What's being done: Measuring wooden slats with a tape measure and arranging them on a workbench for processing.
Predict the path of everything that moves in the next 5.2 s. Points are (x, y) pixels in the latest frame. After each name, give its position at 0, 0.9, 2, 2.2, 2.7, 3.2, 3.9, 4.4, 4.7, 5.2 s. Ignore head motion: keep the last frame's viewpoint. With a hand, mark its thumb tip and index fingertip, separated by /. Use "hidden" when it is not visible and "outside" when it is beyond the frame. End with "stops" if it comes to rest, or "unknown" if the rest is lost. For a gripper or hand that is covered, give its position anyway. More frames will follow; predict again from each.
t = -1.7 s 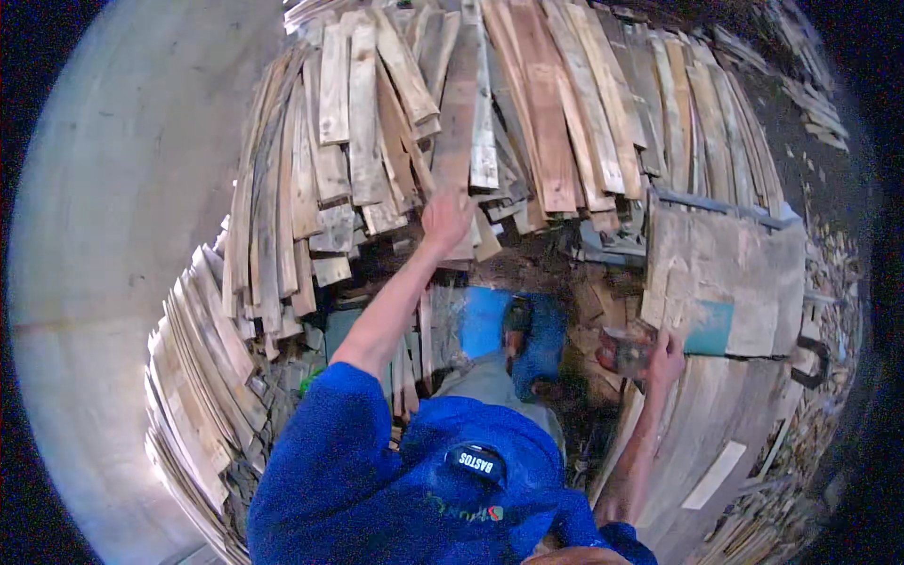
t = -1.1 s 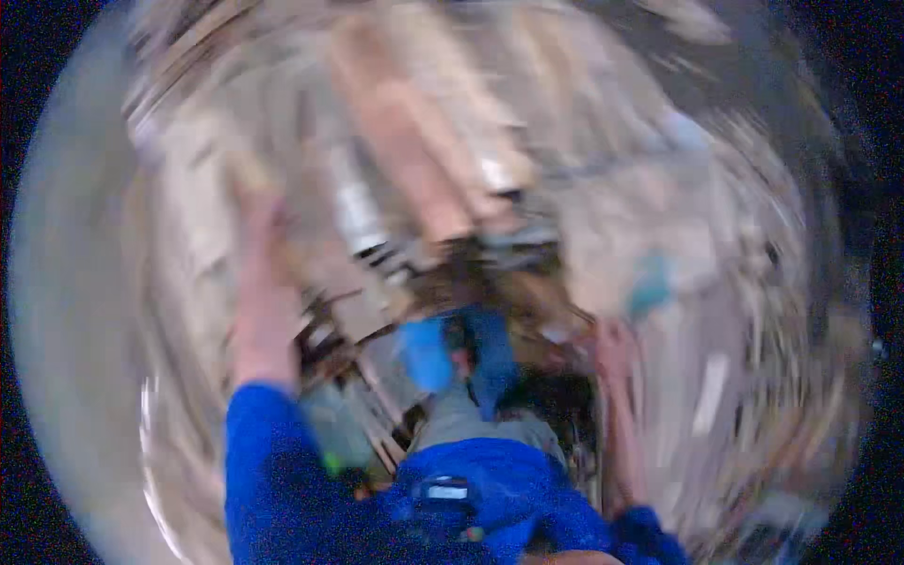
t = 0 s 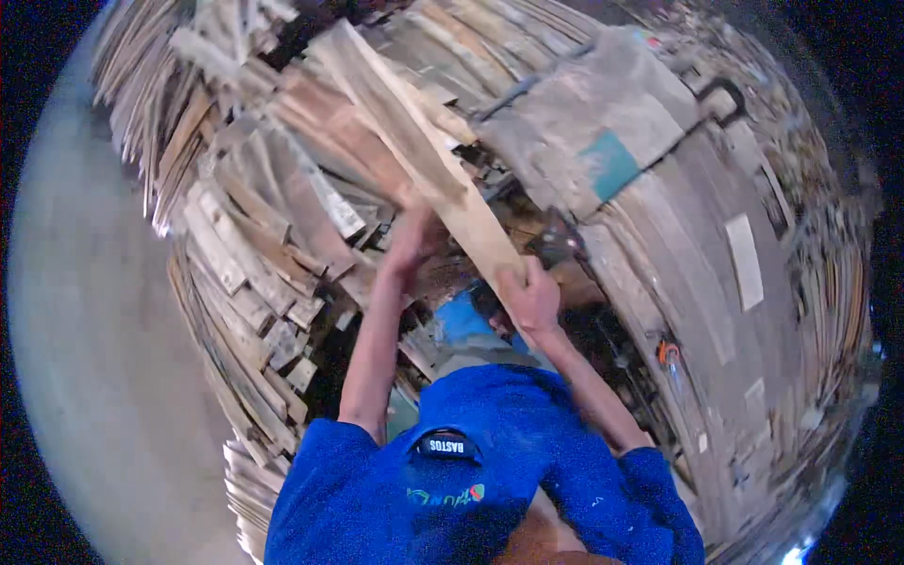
pale wooden slat with dark streak: (428, 167) (712, 282) (694, 266) (709, 254) (721, 243) (723, 242) (712, 216) (707, 213) (708, 220) (710, 230)
left hand: (450, 210)/(456, 218) (681, 259)/(671, 234) (671, 261)/(661, 243) (687, 246)/(675, 229) (701, 236)/(689, 217) (700, 235)/(687, 219) (689, 270)/(694, 233) (691, 278)/(698, 239) stops
right hand: (499, 271)/(513, 268) (700, 287)/(705, 285) (681, 283)/(696, 281) (698, 268)/(714, 266) (709, 255)/(723, 256) (709, 256)/(724, 256) (702, 262)/(720, 262) (703, 267)/(721, 268) (707, 266)/(724, 270) (711, 264)/(728, 269)

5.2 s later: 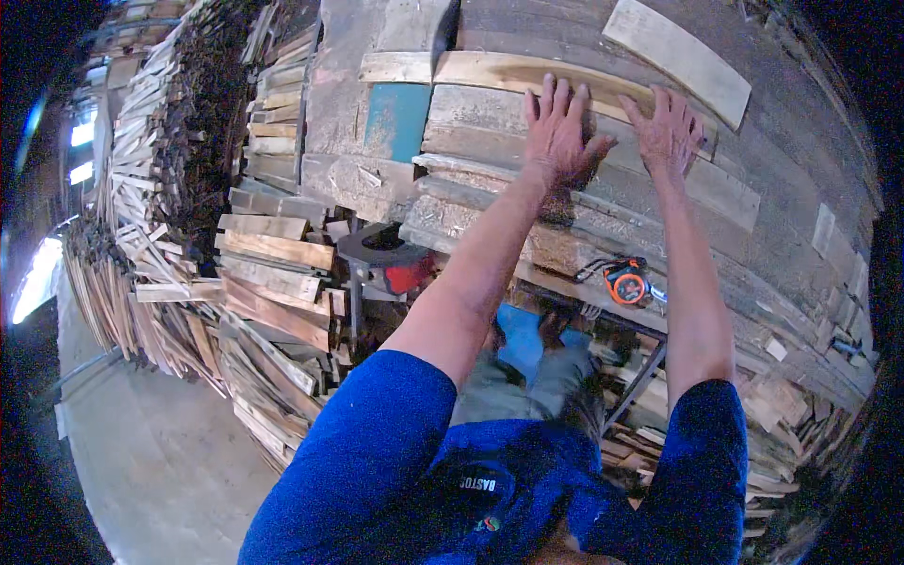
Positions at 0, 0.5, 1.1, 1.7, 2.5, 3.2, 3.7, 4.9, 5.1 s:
pale wooden slat with dark streak: (544, 76) (545, 74) (543, 108) (563, 107) (538, 98) outside hidden hidden hidden
tan wooden slat: hidden hidden hidden hidden hidden hidden hidden (267, 382) (308, 370)
short pale wood offcut: (395, 66) (395, 66) (396, 93) (434, 216) hidden hidden hidden hidden hidden
left hand: (615, 143)/(581, 85) (616, 140)/(580, 81) (377, 108)/(371, 82) (387, 214)/(395, 217) unknown
right hand: (626, 104)/(658, 87) (627, 99)/(658, 83) (622, 125)/(647, 107) (621, 122)/(649, 106) (651, 118)/(666, 105) (683, 113)/(699, 107) (221, 132)/(233, 122) (376, 237)/(397, 220) (336, 298)/(350, 274)

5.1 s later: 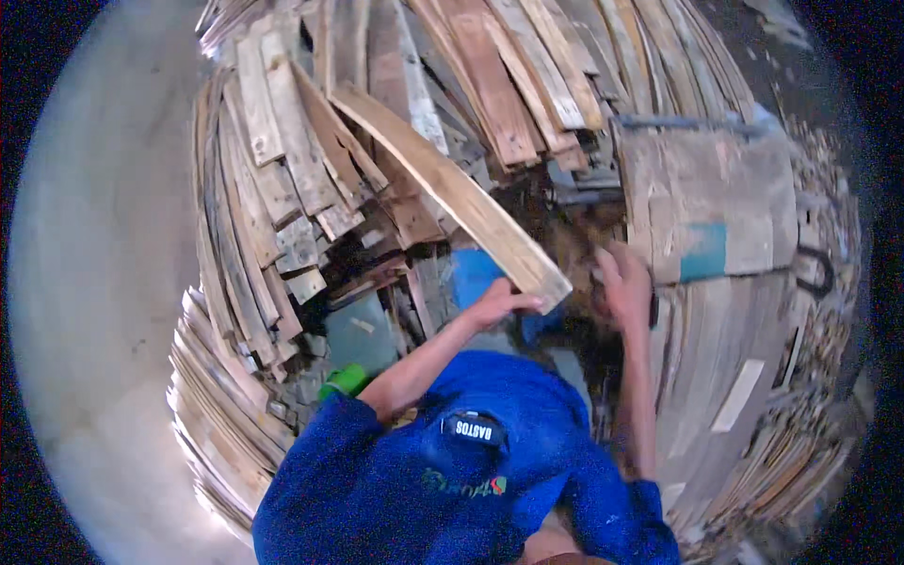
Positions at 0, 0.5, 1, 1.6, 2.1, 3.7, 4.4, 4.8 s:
tan wooden slat: (452, 191) (625, 218) (692, 368) (680, 390) (674, 389) (687, 370) (700, 371) (700, 395)
left hand: (538, 300)/(541, 284) (641, 363)/(637, 347) (698, 370)/(703, 343) (678, 391)/(683, 370) (674, 392)/(679, 373) (670, 386)/(691, 374) (684, 385)/(703, 370) (692, 378)/(710, 370)
right hand: (602, 254)/(613, 247) (644, 314)/(644, 317) (692, 403)/(691, 404) (674, 422)/(678, 426) (669, 421)/(673, 425) (674, 418)/(676, 428) (689, 421)/(688, 431) (698, 423)/(697, 433)

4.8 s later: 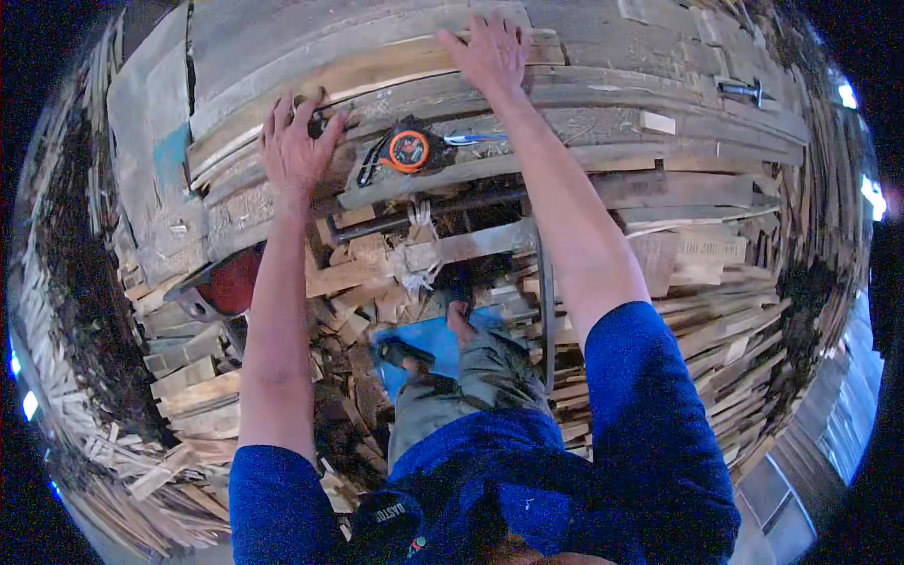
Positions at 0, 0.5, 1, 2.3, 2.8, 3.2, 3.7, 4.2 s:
tan wooden slat: (374, 71) (333, 87) (342, 155) (349, 33) hidden hidden hidden hidden
left hand: (340, 116)/(315, 91) (346, 120)/(317, 92) (191, 248)/(187, 249) (332, 439)/(335, 445) (386, 429)/(391, 425) (336, 533)/(342, 532) outside (296, 546)/(299, 557)
right hand: (439, 32)/(474, 17) (457, 37)/(487, 26) (466, 79)/(495, 62) (487, 108)/(487, 86) (42, 356)/(43, 333) (215, 342)/(212, 304) (219, 301)/(228, 280) (225, 295)/(236, 272)

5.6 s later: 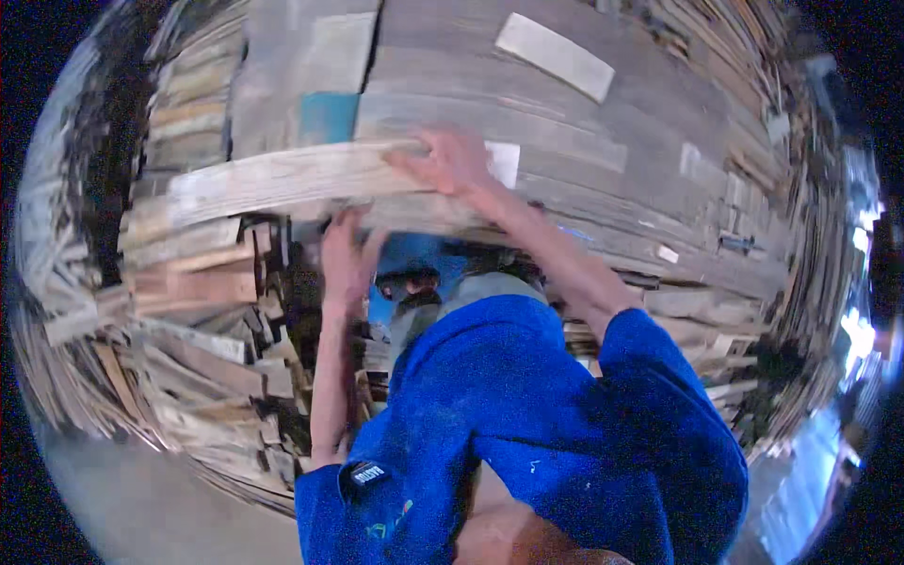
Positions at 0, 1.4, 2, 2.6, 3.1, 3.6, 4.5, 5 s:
whitish wooden slat: (339, 172) (485, 89) (489, 91) (492, 88) (493, 88) (497, 86) (484, 85) (497, 92)
left hand: (387, 234)/(369, 215) (352, 207)/(332, 213) (349, 205)/(328, 212) (351, 202)/(328, 211) (350, 203)/(327, 212) (350, 207)/(335, 217) (358, 183)/(348, 185) (355, 187)/(344, 186)
right hand: (390, 164)/(413, 144) (497, 97)/(517, 98) (491, 96)/(510, 94) (495, 96)/(510, 90) (495, 93)/(512, 95) (499, 108)/(520, 91) (519, 100)/(541, 86) (513, 96)/(540, 87)

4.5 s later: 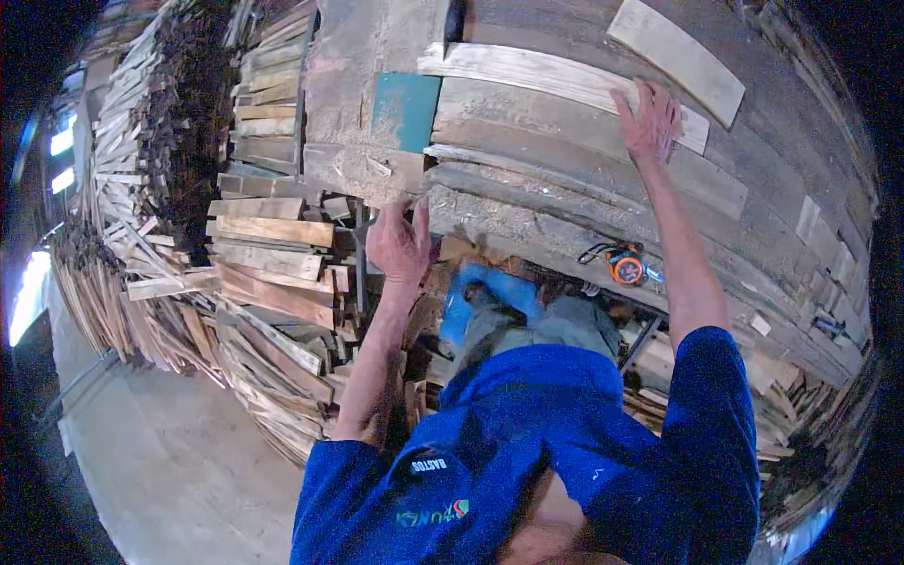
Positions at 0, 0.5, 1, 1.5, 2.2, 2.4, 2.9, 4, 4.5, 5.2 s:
whitish wooden slat: (568, 79) (580, 82) (573, 87) (561, 107) (568, 103) (569, 100) (642, 281) hidden hidden hidden
long beige wooden slat with knots: hidden hidden hidden hidden hidden hidden hidden (268, 432) (256, 425) (249, 403)
left hand: (422, 202)/(411, 203) (419, 206)/(408, 203) (404, 164)/(394, 167) (429, 99)/(412, 94) outside (424, 189)/(428, 176) (398, 240)/(388, 242) (398, 235)/(392, 232) (301, 406)/(301, 419) (309, 403)/(302, 411)
right hand: (614, 97)/(639, 80) (607, 92)/(638, 80) (603, 94)/(630, 81) (607, 116)/(637, 101) (603, 115)/(628, 97) (626, 113)/(641, 100) (664, 358)/(670, 345) (364, 186)/(375, 174) (384, 220)/(410, 202) (391, 212)/(416, 188)

